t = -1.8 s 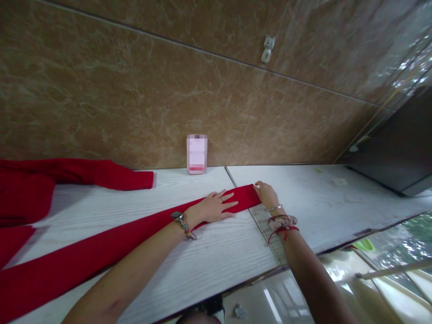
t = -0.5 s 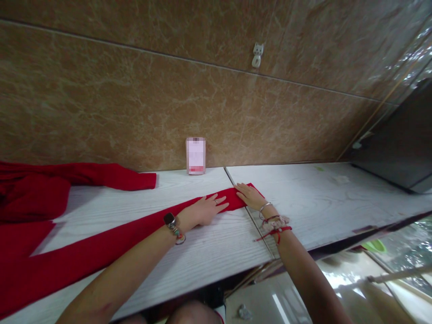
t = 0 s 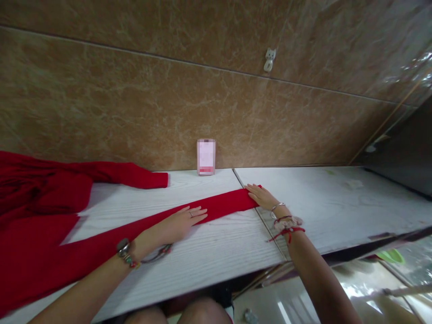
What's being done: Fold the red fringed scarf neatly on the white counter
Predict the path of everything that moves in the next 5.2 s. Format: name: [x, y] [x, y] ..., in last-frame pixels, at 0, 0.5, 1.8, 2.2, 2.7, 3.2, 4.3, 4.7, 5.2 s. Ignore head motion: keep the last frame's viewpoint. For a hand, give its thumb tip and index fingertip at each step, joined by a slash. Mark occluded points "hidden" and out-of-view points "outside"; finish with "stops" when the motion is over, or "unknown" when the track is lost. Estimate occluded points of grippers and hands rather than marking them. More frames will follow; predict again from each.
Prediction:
red fringed scarf: [95, 251] [75, 254] [70, 257] [72, 255] [84, 245] [127, 233] [156, 216] [166, 222] [167, 223]
left hand: [189, 224]/[209, 217] [195, 238]/[206, 223] [174, 233]/[184, 210] [176, 219]/[181, 206] [184, 211]/[182, 212] [196, 190]/[196, 186] [229, 189]/[244, 170] [249, 202]/[258, 192] [252, 209]/[259, 195]
right hand: [248, 194]/[242, 188] [256, 192]/[250, 186] [201, 227]/[193, 209] [198, 225]/[185, 224] [192, 220]/[190, 219] [203, 204]/[193, 200] [278, 156]/[276, 156] [279, 185]/[282, 184] [281, 192]/[282, 188]

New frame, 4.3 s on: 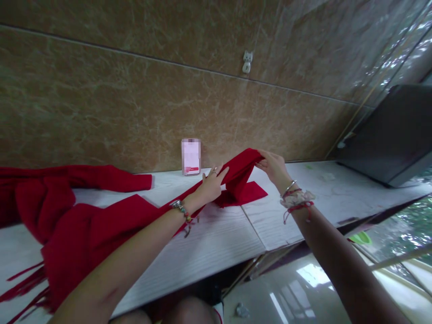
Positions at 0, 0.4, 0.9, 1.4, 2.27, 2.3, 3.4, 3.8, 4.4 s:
red fringed scarf: [138, 219] [151, 224] [151, 226] [150, 222] [150, 220] [150, 221] [158, 226] stops
left hand: [214, 186]/[228, 167] [234, 198]/[243, 188] [237, 205]/[244, 191] [222, 200]/[239, 195] [228, 205]/[236, 194] [233, 204]/[237, 191] [237, 200]/[243, 193] [236, 203]/[247, 196] [246, 211]/[248, 198]
right hand: [258, 154]/[256, 153] [262, 181]/[264, 179] [264, 187]/[264, 183] [265, 190]/[263, 187] [261, 186]/[261, 180] [261, 185]/[262, 179] [258, 188]/[259, 182] [259, 190]/[255, 180] [251, 188]/[244, 180]

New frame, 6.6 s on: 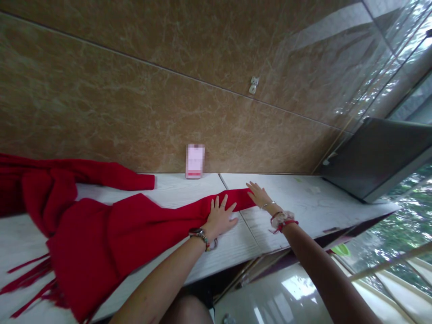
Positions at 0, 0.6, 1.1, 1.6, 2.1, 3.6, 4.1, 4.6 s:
red fringed scarf: [152, 229] [153, 229] [154, 230] [174, 217] [166, 221] [172, 225] [175, 223] [172, 226]
left hand: [238, 219]/[235, 203] [230, 213]/[226, 198] [228, 212]/[222, 199] [171, 215]/[174, 201] [97, 224]/[94, 202] outside [97, 223]/[108, 209] [38, 259]/[70, 251]
right hand: [247, 194]/[243, 187] [242, 206]/[239, 200] [234, 203]/[228, 195] [233, 202]/[228, 194] [222, 200]/[216, 193] [220, 202]/[217, 196] [208, 213]/[205, 211] [216, 216]/[204, 216]

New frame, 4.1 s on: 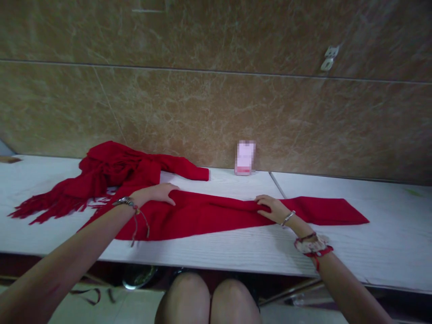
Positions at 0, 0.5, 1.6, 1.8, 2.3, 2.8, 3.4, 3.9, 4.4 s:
red fringed scarf: [226, 213] [224, 215] [223, 220] [221, 220] [219, 222] [219, 216] [212, 215] stops
left hand: [174, 200]/[180, 191] [149, 215]/[162, 215] [139, 224]/[153, 221] [139, 219]/[153, 216] [154, 231]/[166, 227] [194, 225]/[203, 212] [179, 224]/[199, 219] [174, 216]/[199, 217] [169, 228]/[197, 223]
right hand: [258, 211]/[255, 209] [268, 217]/[253, 213] [267, 225]/[258, 224] [268, 222]/[259, 222] [268, 230]/[261, 228] [261, 223]/[250, 214] [276, 218]/[260, 214] [281, 219]/[260, 215] [289, 221]/[264, 215]

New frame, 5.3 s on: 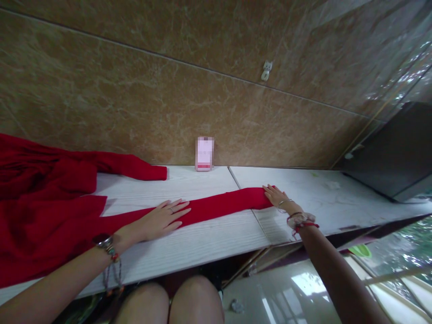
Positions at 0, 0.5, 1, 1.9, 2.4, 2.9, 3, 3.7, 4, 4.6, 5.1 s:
red fringed scarf: [175, 216] [174, 216] [164, 218] [173, 215] [185, 213] [184, 217] [185, 216] [178, 216] [177, 216] [176, 214] [182, 201]
left hand: [181, 222]/[190, 211] [164, 226]/[172, 210] [134, 233]/[144, 212] [163, 223]/[171, 204] [182, 217]/[189, 206] [211, 200]/[214, 195] [215, 201]/[216, 197] [199, 204]/[193, 203] [200, 202]/[194, 203] [202, 199]/[197, 201] [228, 169]/[223, 171]
right hand: [265, 194]/[257, 191] [196, 218]/[190, 205] [178, 219]/[173, 206] [236, 198]/[231, 189] [272, 195]/[264, 192] [232, 214]/[226, 205] [226, 216]/[221, 211] [209, 215]/[209, 217] [202, 216]/[201, 217] [202, 211]/[199, 211] [233, 182]/[222, 178]

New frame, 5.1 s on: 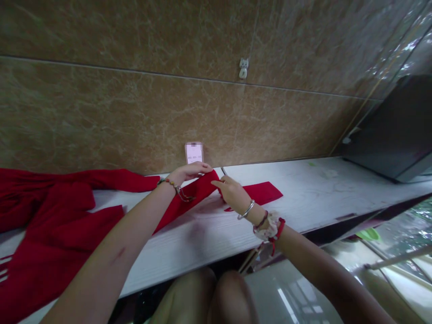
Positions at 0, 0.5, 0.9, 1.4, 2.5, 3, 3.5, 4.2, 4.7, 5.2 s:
red fringed scarf: [172, 211] [187, 209] [193, 207] [192, 207] [194, 209] [194, 208] [194, 207] [191, 209] [187, 206] [150, 216]
left hand: [215, 173]/[212, 175] [255, 201]/[249, 177] [237, 198]/[250, 182] [234, 201]/[246, 186] [248, 201]/[253, 193] [255, 203]/[257, 193] [255, 207]/[259, 198] [253, 210]/[259, 200] [246, 212]/[251, 202] [206, 218]/[214, 208]
right hand: [221, 186]/[210, 183] [271, 170]/[266, 168] [283, 178]/[280, 172] [279, 187]/[278, 183] [275, 188]/[276, 184] [269, 183]/[269, 178] [267, 178]/[265, 175] [258, 186]/[251, 184] unknown

